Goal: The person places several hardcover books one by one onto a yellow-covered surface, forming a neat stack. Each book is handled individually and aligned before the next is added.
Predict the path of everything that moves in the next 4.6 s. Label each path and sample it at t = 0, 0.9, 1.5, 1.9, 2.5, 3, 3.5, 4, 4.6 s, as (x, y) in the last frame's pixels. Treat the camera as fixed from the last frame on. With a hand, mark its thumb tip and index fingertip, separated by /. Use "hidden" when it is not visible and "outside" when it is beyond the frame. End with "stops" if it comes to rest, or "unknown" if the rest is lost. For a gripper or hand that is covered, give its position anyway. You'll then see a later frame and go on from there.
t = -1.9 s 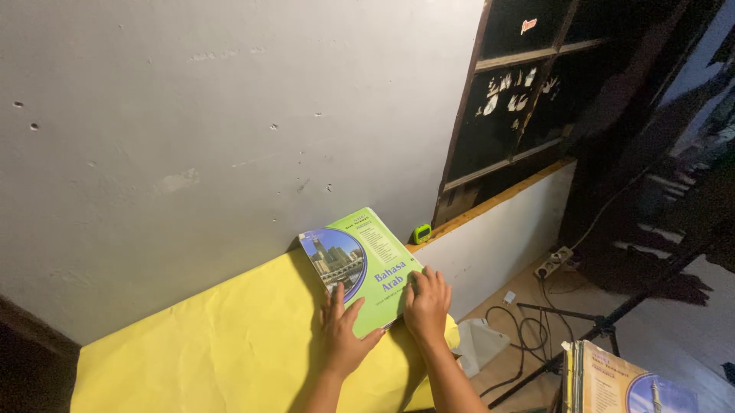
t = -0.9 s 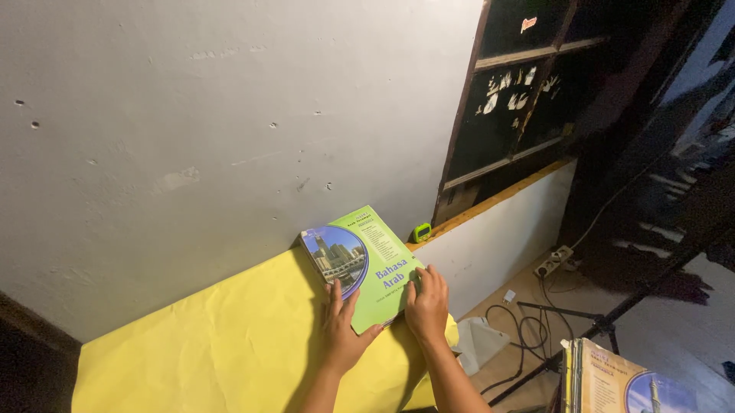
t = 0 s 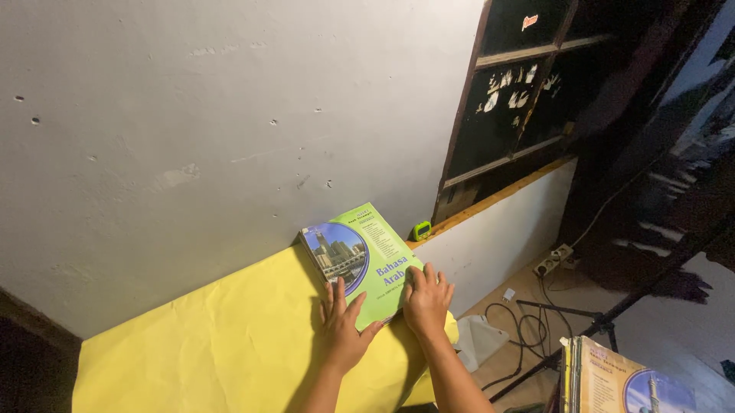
left hand: (380, 323)/(365, 294) (358, 310)/(354, 293) (366, 315)/(356, 293) (375, 321)/(357, 292) (376, 323)/(360, 294) (370, 318)/(358, 293) (375, 321)/(359, 293) (378, 323)/(359, 291) (380, 332)/(367, 295)
right hand: (409, 283)/(411, 269) (416, 284)/(415, 272) (416, 287)/(415, 271) (415, 285)/(415, 272) (415, 285)/(414, 272) (416, 284)/(415, 272) (416, 285)/(416, 272) (421, 283)/(427, 268) (420, 282)/(425, 271)

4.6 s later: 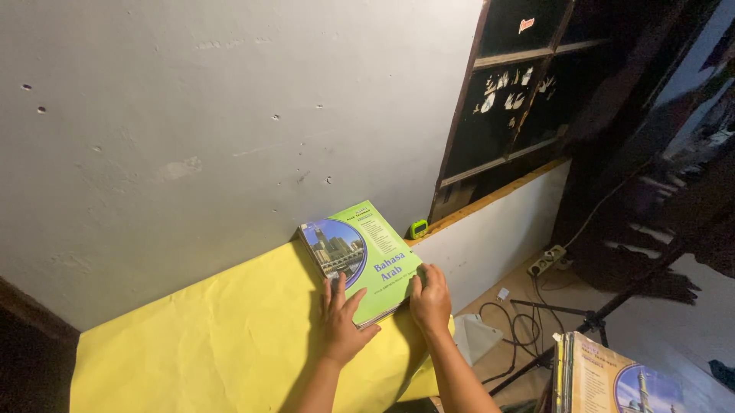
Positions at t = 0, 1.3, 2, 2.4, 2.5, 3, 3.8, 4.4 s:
left hand: (377, 327)/(365, 290) (360, 299)/(325, 276) (358, 297)/(327, 280) (356, 299)/(327, 280) (357, 300)/(329, 276) (371, 324)/(365, 295) (377, 317)/(364, 296) (374, 315)/(362, 296)
right hand: (417, 278)/(422, 267) (412, 259)/(413, 257) (404, 262)/(409, 249) (403, 263)/(407, 250) (406, 258)/(412, 244) (393, 275)/(418, 259) (392, 290)/(407, 270) (392, 290)/(404, 271)

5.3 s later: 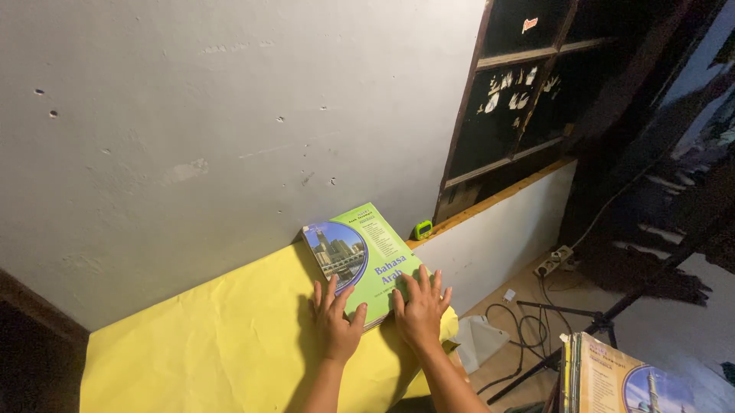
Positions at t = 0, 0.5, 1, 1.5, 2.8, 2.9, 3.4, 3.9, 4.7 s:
orange Fikih book: (630, 382) (630, 382) (630, 382) (630, 382) outside outside outside (580, 388) (484, 298)
left hand: (362, 306)/(355, 290) (358, 309)/(358, 292) (357, 309)/(356, 293) (356, 309)/(357, 295) (533, 382)/(523, 380) (535, 384)/(525, 381) (536, 399)/(527, 394) outside/(552, 401) (440, 325)/(442, 300)
right hand: (395, 292)/(401, 279) (395, 293)/(400, 278) (395, 293)/(400, 279) (395, 293)/(400, 279) (577, 386)/(594, 379) (581, 387)/(593, 379) (602, 386)/(598, 369) (568, 366)/(567, 351) (520, 341)/(522, 333)

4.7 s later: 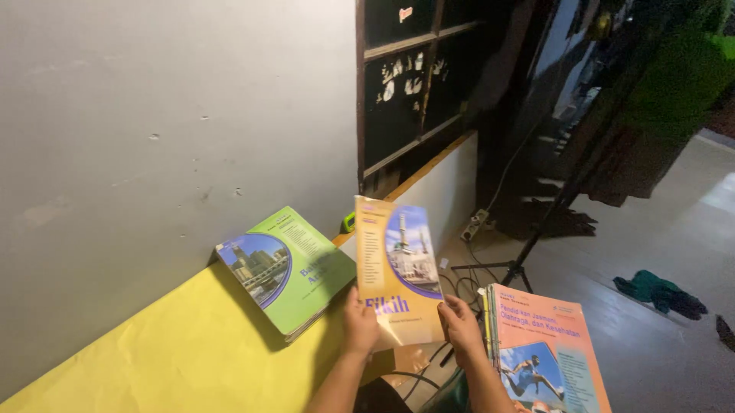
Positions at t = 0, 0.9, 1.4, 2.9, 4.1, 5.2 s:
orange Fikih book: (399, 273) (283, 275) (280, 271) stops
left hand: (369, 308)/(368, 284) (305, 337)/(279, 299) (303, 333)/(284, 306) (298, 326)/(270, 298) (284, 326)/(269, 300) (285, 324)/(265, 301)
right hand: (441, 304)/(443, 296) (351, 273)/(345, 257) (350, 271)/(344, 262) (343, 267)/(341, 261) (342, 267)/(349, 252) (341, 267)/(344, 258)

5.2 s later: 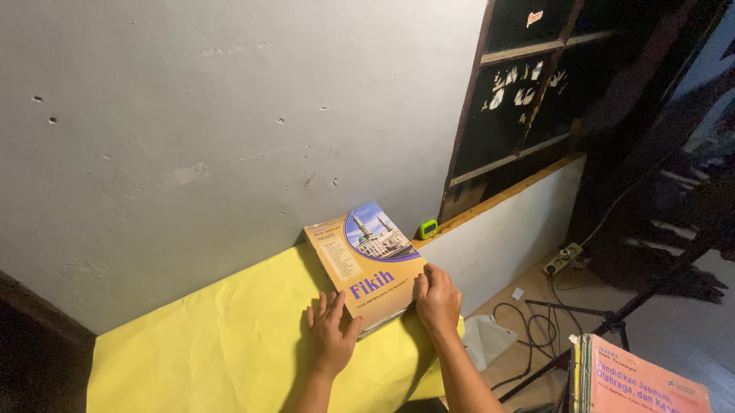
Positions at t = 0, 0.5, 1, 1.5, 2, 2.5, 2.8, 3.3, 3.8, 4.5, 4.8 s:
left hand: (359, 320)/(344, 292) (373, 331)/(360, 298) (370, 328)/(361, 299) (367, 326)/(355, 297) (367, 329)/(353, 294) (366, 328)/(352, 293) (367, 328)/(353, 295) (367, 321)/(344, 288) (366, 320)/(339, 287) (369, 329)/(353, 298) (367, 329)/(352, 300)
right hand: (423, 276)/(426, 267) (422, 277)/(426, 265) (420, 279)/(419, 273) (426, 278)/(425, 271) (426, 278)/(424, 271) (425, 278)/(424, 269) (425, 277)/(424, 269) (425, 278)/(423, 270) (426, 275)/(431, 261) (424, 283)/(423, 282) (425, 283)/(421, 283)

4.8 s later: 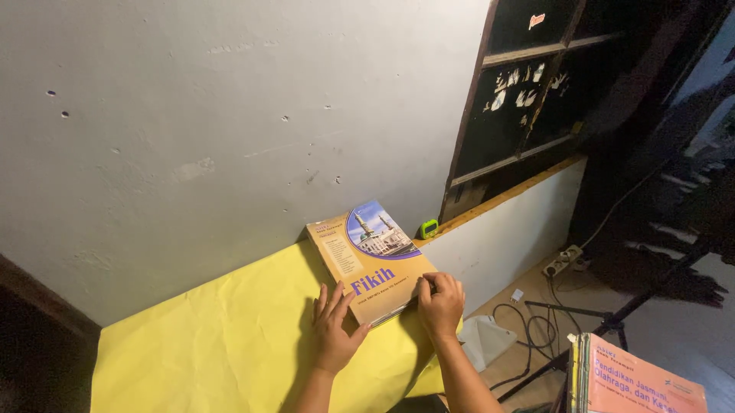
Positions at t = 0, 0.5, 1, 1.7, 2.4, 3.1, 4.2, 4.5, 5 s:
left hand: (368, 325)/(353, 296) (352, 321)/(343, 290) (353, 320)/(345, 289) (358, 317)/(348, 292) (357, 318)/(347, 293) (357, 317)/(348, 292) (363, 312)/(362, 314) (426, 321)/(421, 329) (496, 372)/(493, 337)
right hand: (425, 281)/(421, 280) (429, 280)/(429, 275) (427, 282)/(423, 276) (425, 278)/(426, 269) (425, 280)/(424, 274) (425, 280)/(422, 276) (454, 303)/(449, 293) (473, 303)/(470, 299) (514, 328)/(516, 320)

